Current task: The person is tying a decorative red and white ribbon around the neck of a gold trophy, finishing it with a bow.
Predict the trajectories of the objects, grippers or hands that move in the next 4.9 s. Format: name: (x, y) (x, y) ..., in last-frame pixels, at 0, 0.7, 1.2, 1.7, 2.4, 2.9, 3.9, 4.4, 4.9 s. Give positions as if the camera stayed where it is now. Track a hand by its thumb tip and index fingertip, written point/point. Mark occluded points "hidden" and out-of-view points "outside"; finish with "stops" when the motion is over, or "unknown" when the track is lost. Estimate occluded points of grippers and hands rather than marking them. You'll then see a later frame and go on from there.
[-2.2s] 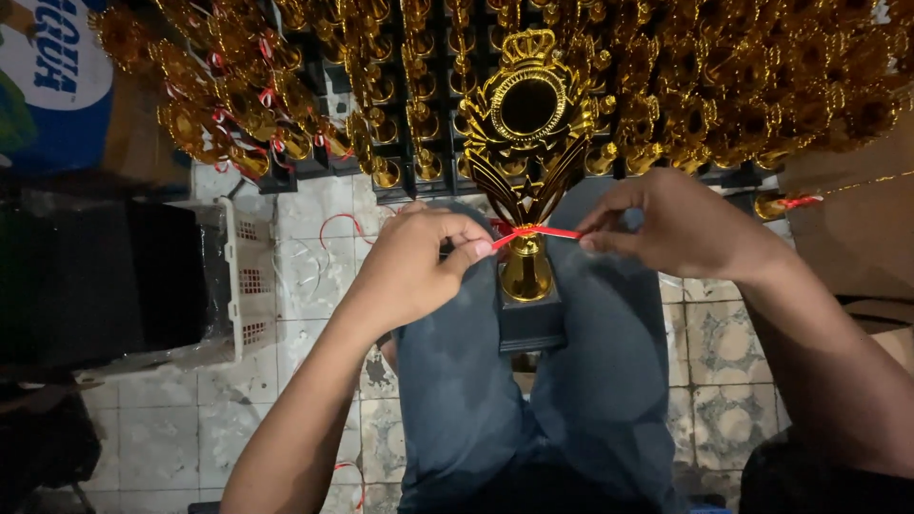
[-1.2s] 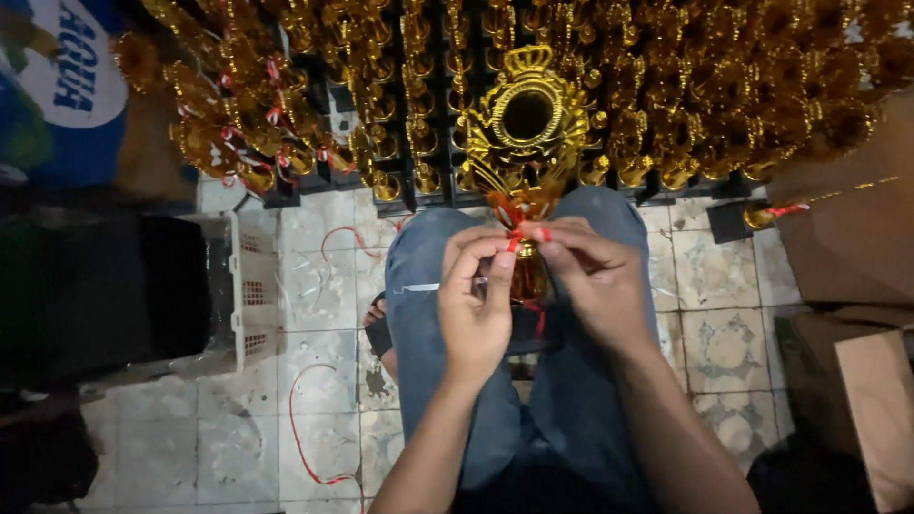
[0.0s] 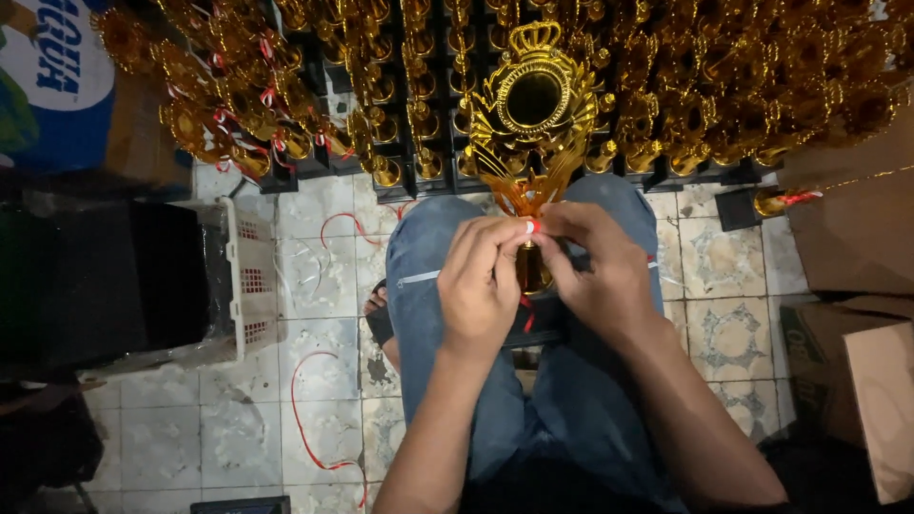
red and white ribbon: (531, 228) (526, 240) (517, 241) (520, 243) (526, 238) (525, 241) (532, 235) (519, 237) (522, 237)
left hand: (518, 227)/(532, 229) (519, 251)/(529, 252) (495, 293)/(505, 282) (515, 274)/(520, 269) (523, 251)/(527, 248) (537, 270)/(516, 252) (522, 240)/(543, 238) (507, 257)/(501, 241) (525, 249)/(504, 221)
right hand: (534, 237)/(544, 215) (538, 237)/(551, 229) (532, 238)/(532, 228) (527, 242)/(528, 228) (539, 243)/(543, 205) (533, 237)/(537, 202) (539, 238)/(545, 201) stops

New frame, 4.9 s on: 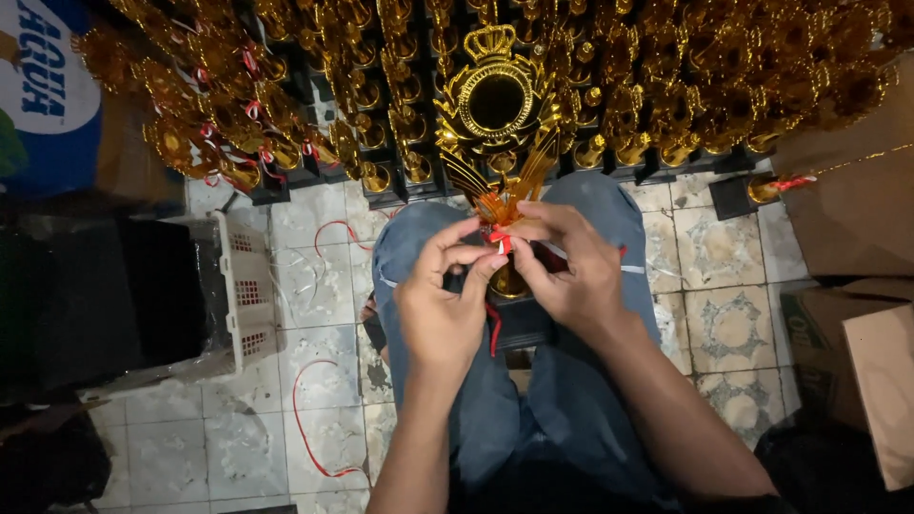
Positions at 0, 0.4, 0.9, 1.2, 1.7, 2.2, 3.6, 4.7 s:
left hand: (504, 252)/(482, 225) (507, 244)/(500, 229) (511, 239)/(512, 234) (509, 242)/(506, 241) (511, 231)/(508, 230) (511, 234)/(507, 231) (504, 233)/(502, 232) (502, 229)/(507, 221)
right hand: (513, 233)/(522, 206) (519, 236)/(529, 203) (512, 235)/(516, 225) (516, 233)/(518, 219) (518, 223)/(518, 211) (524, 228)/(519, 219) (520, 230)/(521, 200) (523, 223)/(514, 221)

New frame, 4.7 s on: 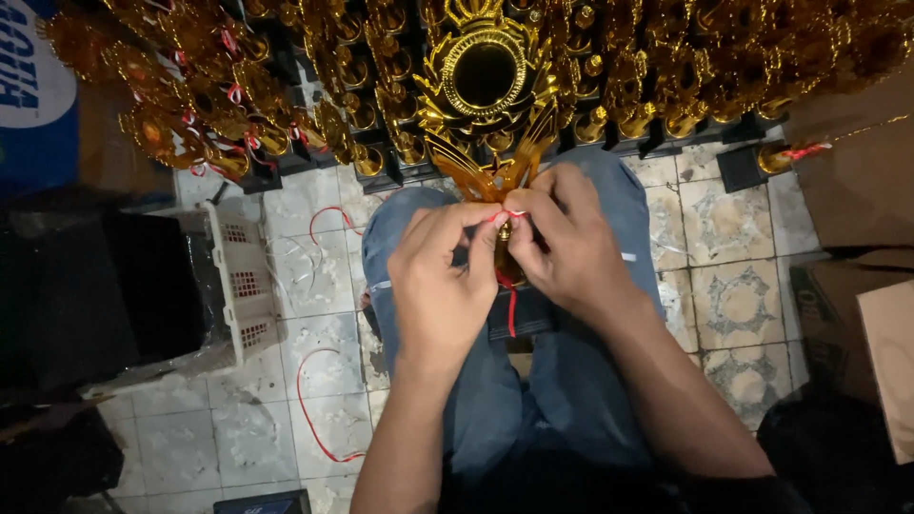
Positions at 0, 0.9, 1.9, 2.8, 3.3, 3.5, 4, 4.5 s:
left hand: (496, 216)/(502, 208) (504, 217)/(499, 220) (487, 262)/(460, 226) (440, 277)/(461, 284) (471, 229)/(449, 214) (479, 229)/(470, 212) (484, 236)/(474, 219) (477, 229)/(475, 218)
right hand: (520, 208)/(510, 206) (520, 221)/(520, 217) (559, 210)/(549, 180) (542, 221)/(535, 191) (529, 224)/(538, 207) (534, 225)/(546, 209) (534, 223)/(543, 202) (526, 223)/(534, 207)

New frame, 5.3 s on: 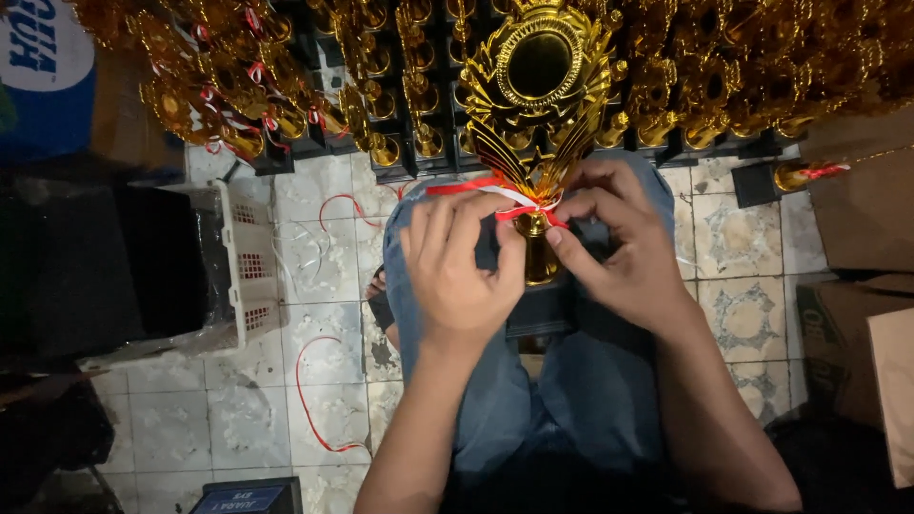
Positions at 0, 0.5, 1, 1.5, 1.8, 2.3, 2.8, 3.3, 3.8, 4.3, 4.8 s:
left hand: (505, 217)/(513, 207) (523, 222)/(518, 220) (519, 216)/(518, 220) (508, 214)/(514, 219) (502, 202)/(510, 206) (501, 204)/(500, 212) (497, 203)/(499, 210) (497, 200)/(509, 211) (493, 205)/(503, 211) (410, 206)/(421, 194) (467, 213)/(476, 184)
right hand: (548, 226)/(557, 218) (555, 227)/(559, 217) (562, 222)/(550, 224) (569, 215)/(556, 224) (575, 219)/(556, 207) (563, 234)/(543, 232) (574, 226)/(554, 220) (574, 218)/(557, 213) (570, 209)/(566, 214) (603, 193)/(582, 170) (578, 208)/(568, 190)

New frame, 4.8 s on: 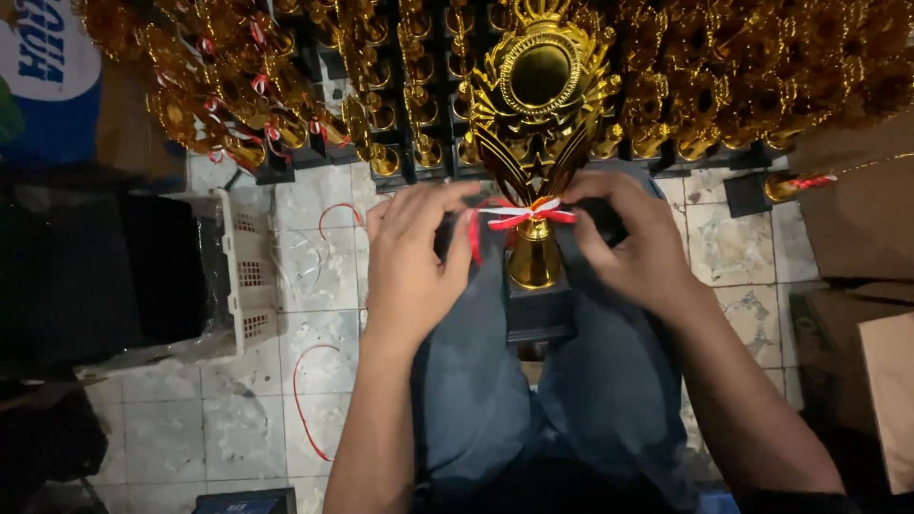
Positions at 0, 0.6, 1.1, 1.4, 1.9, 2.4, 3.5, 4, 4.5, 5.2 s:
left hand: (469, 217)/(478, 188) (478, 210)/(483, 204) (491, 231)/(498, 196) (519, 210)/(519, 213) (512, 213)/(506, 217) (518, 213)/(493, 251) (515, 220)/(500, 220) (505, 217)/(500, 227) (504, 214)/(497, 226) (504, 209)/(517, 250)
right hand: (576, 213)/(566, 196) (582, 190)/(575, 185) (588, 212)/(575, 196) (557, 202)/(541, 209) (541, 222)/(545, 205) (557, 210)/(559, 217) (581, 213)/(569, 188) (541, 216)/(553, 212) (559, 205)/(535, 189) (528, 219)/(523, 196)

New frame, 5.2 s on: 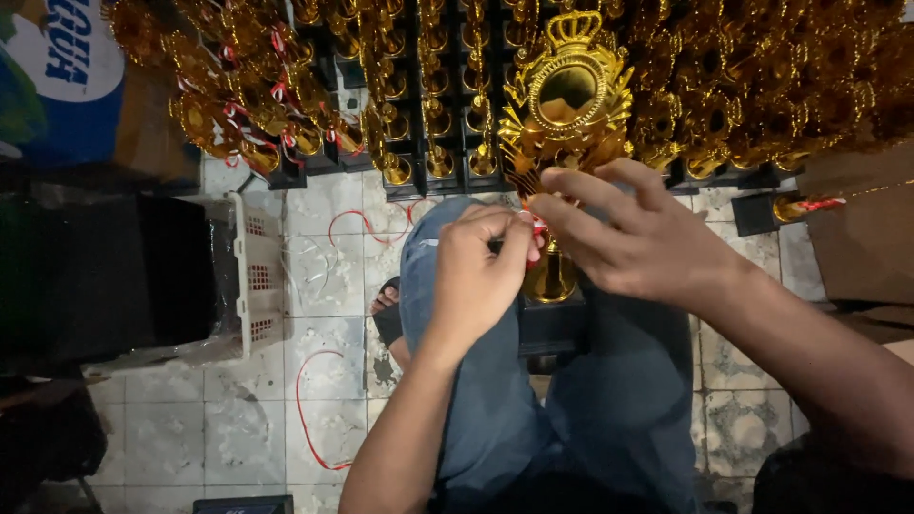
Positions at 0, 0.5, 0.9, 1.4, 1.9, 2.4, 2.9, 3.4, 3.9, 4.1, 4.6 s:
gold trophy with black base: (557, 183) (557, 183) (557, 183) (557, 183) (535, 103) (305, 40) (329, 104) (356, 121) (403, 129) (417, 129) (422, 163)
red and white ribbon: (537, 227) (535, 226) (543, 229) (557, 227) (549, 153) (339, 95) (347, 136) (369, 149) (414, 153) (424, 151) (442, 163)
left hand: (524, 220)/(536, 261) (531, 237)/(523, 232) (541, 245)/(529, 238) (544, 248)/(522, 197) (516, 102)/(518, 101) (257, 41)/(267, 27) (280, 105)/(289, 105) (325, 77)/(345, 109) (378, 119)/(395, 121) (384, 125)/(404, 104) (451, 172)/(439, 131)
right hand: (546, 231)/(543, 208) (548, 233)/(559, 204) (554, 227)/(574, 210) (642, 231)/(630, 198) (594, 181)/(589, 147) (443, 121)/outside (388, 144)/(370, 123) (402, 138)/(396, 124) (442, 145)/(441, 153) (447, 140)/(447, 153) (454, 145)/(449, 156)

